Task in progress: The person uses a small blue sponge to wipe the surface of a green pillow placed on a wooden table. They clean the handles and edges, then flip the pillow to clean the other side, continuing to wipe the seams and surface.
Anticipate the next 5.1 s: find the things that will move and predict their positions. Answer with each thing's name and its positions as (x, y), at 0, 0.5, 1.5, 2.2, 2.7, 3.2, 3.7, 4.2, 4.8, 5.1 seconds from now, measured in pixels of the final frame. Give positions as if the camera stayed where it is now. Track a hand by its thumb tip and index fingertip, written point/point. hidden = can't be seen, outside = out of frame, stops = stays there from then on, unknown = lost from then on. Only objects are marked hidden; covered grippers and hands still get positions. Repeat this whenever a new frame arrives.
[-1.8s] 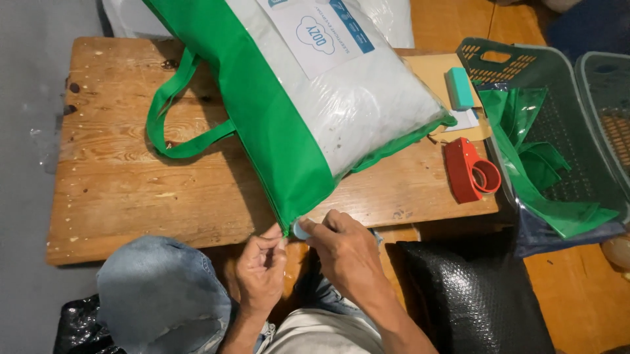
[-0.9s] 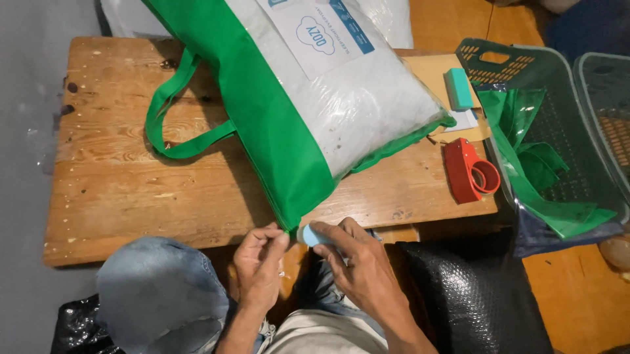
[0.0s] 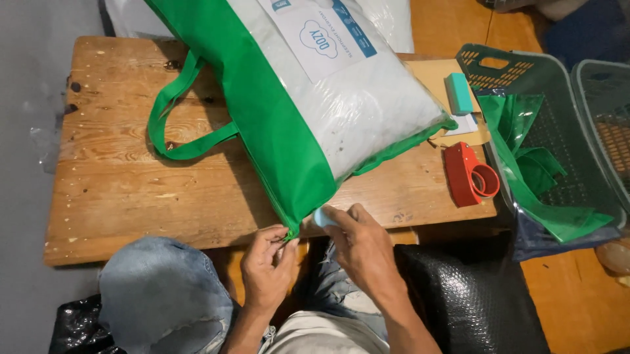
small light-blue scrubbing brush: (324, 217) (315, 257) (316, 260) (308, 233) (305, 230) (310, 226) (308, 229) (316, 235) (298, 236) (316, 213)
left hand: (293, 244)/(286, 233) (291, 235)/(294, 231) (302, 233)/(293, 231) (292, 236)/(300, 217) (290, 239)/(299, 216) (294, 237)/(298, 217) (297, 235)/(300, 216) (296, 243)/(292, 218) (280, 231)/(272, 224) (274, 230)/(269, 224)
right hand: (327, 226)/(323, 209) (321, 267)/(313, 246) (322, 268)/(317, 248) (315, 238)/(309, 220) (315, 236)/(308, 220) (316, 235)/(311, 216) (316, 236)/(310, 220) (320, 246)/(312, 226) (306, 245)/(301, 225) (318, 224)/(316, 211)

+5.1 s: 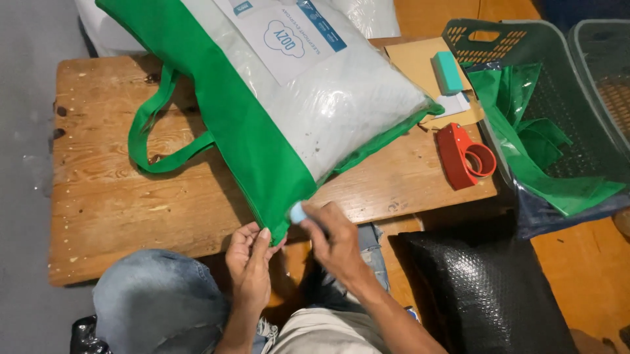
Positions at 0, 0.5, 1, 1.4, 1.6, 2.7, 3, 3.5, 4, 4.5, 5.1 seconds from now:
white pillow in green-trimmed carry bag: (278, 81) (274, 86) (276, 88) (276, 86) (277, 85) (276, 91) (274, 93) (271, 96) stops
small light-blue scrubbing brush: (299, 213) (298, 222) (291, 208) (268, 225) (315, 200) (302, 201) (273, 218) (289, 209) (295, 202) (307, 197) (265, 235)
left hand: (264, 233)/(259, 228) (237, 240)/(231, 239) (241, 238)/(237, 246) (236, 236)/(227, 248) (241, 238)/(241, 239) (242, 230)/(250, 233) (252, 212)/(259, 214) (246, 224)/(252, 224) (240, 226)/(244, 228) (240, 226)/(245, 228) (239, 231)/(241, 219)
right hand: (302, 224)/(300, 211) (301, 231)/(298, 212) (293, 220)/(292, 202) (275, 234)/(271, 216) (317, 210)/(318, 191) (301, 212)/(303, 193) (277, 225)/(278, 207) (292, 219)/(291, 203) (295, 214)/(296, 196) (305, 207)/(307, 194) (271, 243)/(269, 226)

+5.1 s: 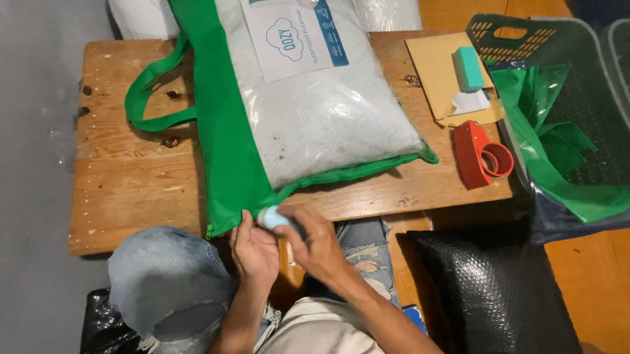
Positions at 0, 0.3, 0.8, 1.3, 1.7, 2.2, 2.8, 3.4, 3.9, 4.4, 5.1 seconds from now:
small light-blue scrubbing brush: (274, 217) (333, 183) (320, 185) (329, 185) (343, 183) (325, 184) (341, 185) (308, 194) (341, 186) (307, 214) (297, 212)
left hand: (248, 213)/(252, 202) (254, 203)/(262, 193) (271, 199)/(274, 190) (271, 200)/(276, 191) (266, 200)/(272, 189) (266, 202)/(272, 194) (287, 195)/(293, 185) (281, 194)/(289, 186) (294, 188)/(298, 182) (290, 187)/(300, 204) (291, 188)/(305, 210)
right hand: (279, 225)/(278, 209) (332, 193)/(337, 178) (321, 200)/(323, 184) (327, 197)/(332, 181) (341, 193)/(346, 178) (327, 199)/(327, 185) (341, 196)/(344, 179) (313, 206)/(318, 190) (339, 197)/(345, 183) (311, 225)/(312, 208) (302, 222)/(298, 209)

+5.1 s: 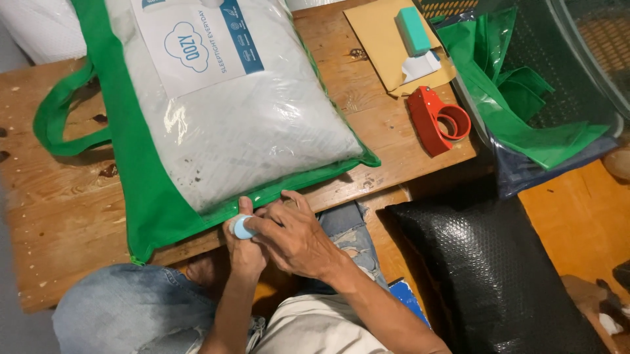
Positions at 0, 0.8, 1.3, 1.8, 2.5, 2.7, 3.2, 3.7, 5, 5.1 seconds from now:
white pillow in green-trimmed carry bag: (201, 93) (201, 93) (194, 94) (200, 89) (201, 85) (198, 88) (203, 83) stops
small light-blue scrubbing brush: (244, 227) (276, 201) (288, 192) (323, 178) (284, 198) (336, 178) (339, 180) (344, 182) (369, 181) (373, 183)
left hand: (245, 197)/(265, 216) (248, 200)/(259, 196) (241, 206)/(245, 198) (263, 195)/(268, 186) (261, 199)/(268, 188) (259, 199)/(264, 189) (271, 186)/(282, 180) (294, 186)/(303, 181) (313, 184)/(316, 173) (314, 183)/(318, 173)
right hand: (252, 237)/(245, 224) (284, 214)/(281, 199) (293, 207)/(295, 194) (320, 190)/(322, 178) (291, 209)/(292, 196) (333, 189)/(338, 177) (338, 192)/(343, 180) (341, 193)/(346, 181) (367, 191)/(373, 179) (368, 192)/(376, 181)

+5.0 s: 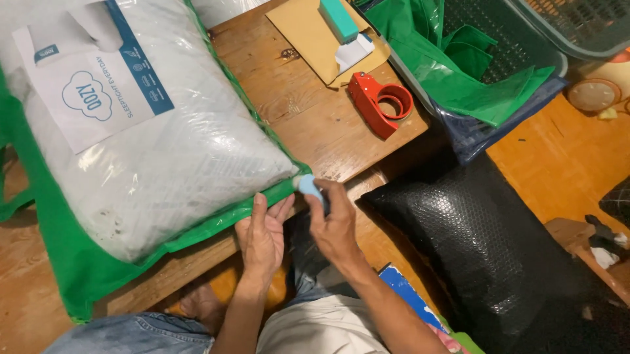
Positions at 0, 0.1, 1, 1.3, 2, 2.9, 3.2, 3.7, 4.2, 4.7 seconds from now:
small light-blue scrubbing brush: (309, 187) (312, 188) (342, 181) (308, 199) (327, 182) (283, 244) (280, 241) (277, 237) (276, 237) (321, 211)
left hand: (263, 200)/(265, 188) (264, 199)/(267, 187) (255, 198)/(266, 186) (289, 193)/(289, 184) (286, 200)/(290, 192) (283, 203)/(298, 219) (281, 208)/(292, 211) (281, 209)/(291, 211) (280, 208)/(296, 224) (281, 211)/(286, 208)
right hand: (309, 197)/(313, 184) (309, 199)/(315, 185) (335, 188)/(340, 175) (312, 206)/(314, 193) (322, 193)/(326, 179) (289, 252)/(290, 238) (284, 250)/(283, 230) (282, 248)/(282, 231) (286, 243)/(287, 231) (321, 219)/(325, 204)

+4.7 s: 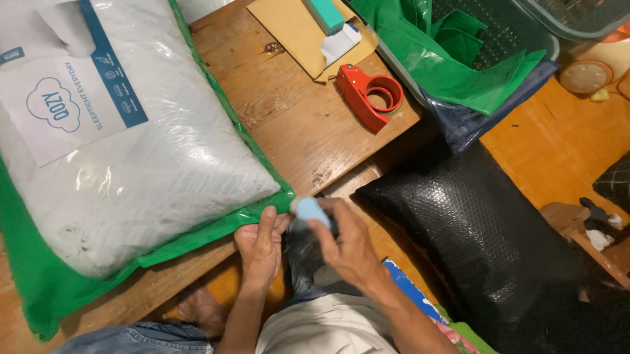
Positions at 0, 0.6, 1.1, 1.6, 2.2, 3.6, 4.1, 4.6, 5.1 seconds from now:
white pillow in green-trimmed carry bag: (96, 130) (92, 126) (121, 154) (128, 132) (125, 82) (131, 95) (131, 93) (127, 93) (122, 97)
small light-blue scrubbing brush: (311, 210) (310, 193) (370, 166) (290, 225) (210, 201) (213, 228) (182, 265) (189, 254) (181, 262)
left hand: (272, 211)/(277, 207) (263, 236)/(267, 225) (19, 319)/(22, 311) (97, 202)/(15, 193) (145, 243)/(165, 237) (183, 263)/(179, 265) (185, 262)/(179, 263) (183, 261)/(182, 262) (178, 265)/(185, 266)
right hand: (312, 219)/(316, 203) (310, 201)/(315, 189) (350, 172)/(375, 155) (262, 248)/(276, 215) (185, 219)/(202, 193) (208, 238)/(216, 218) (191, 261)/(187, 252) (196, 257)/(188, 246) (193, 261)/(184, 246)

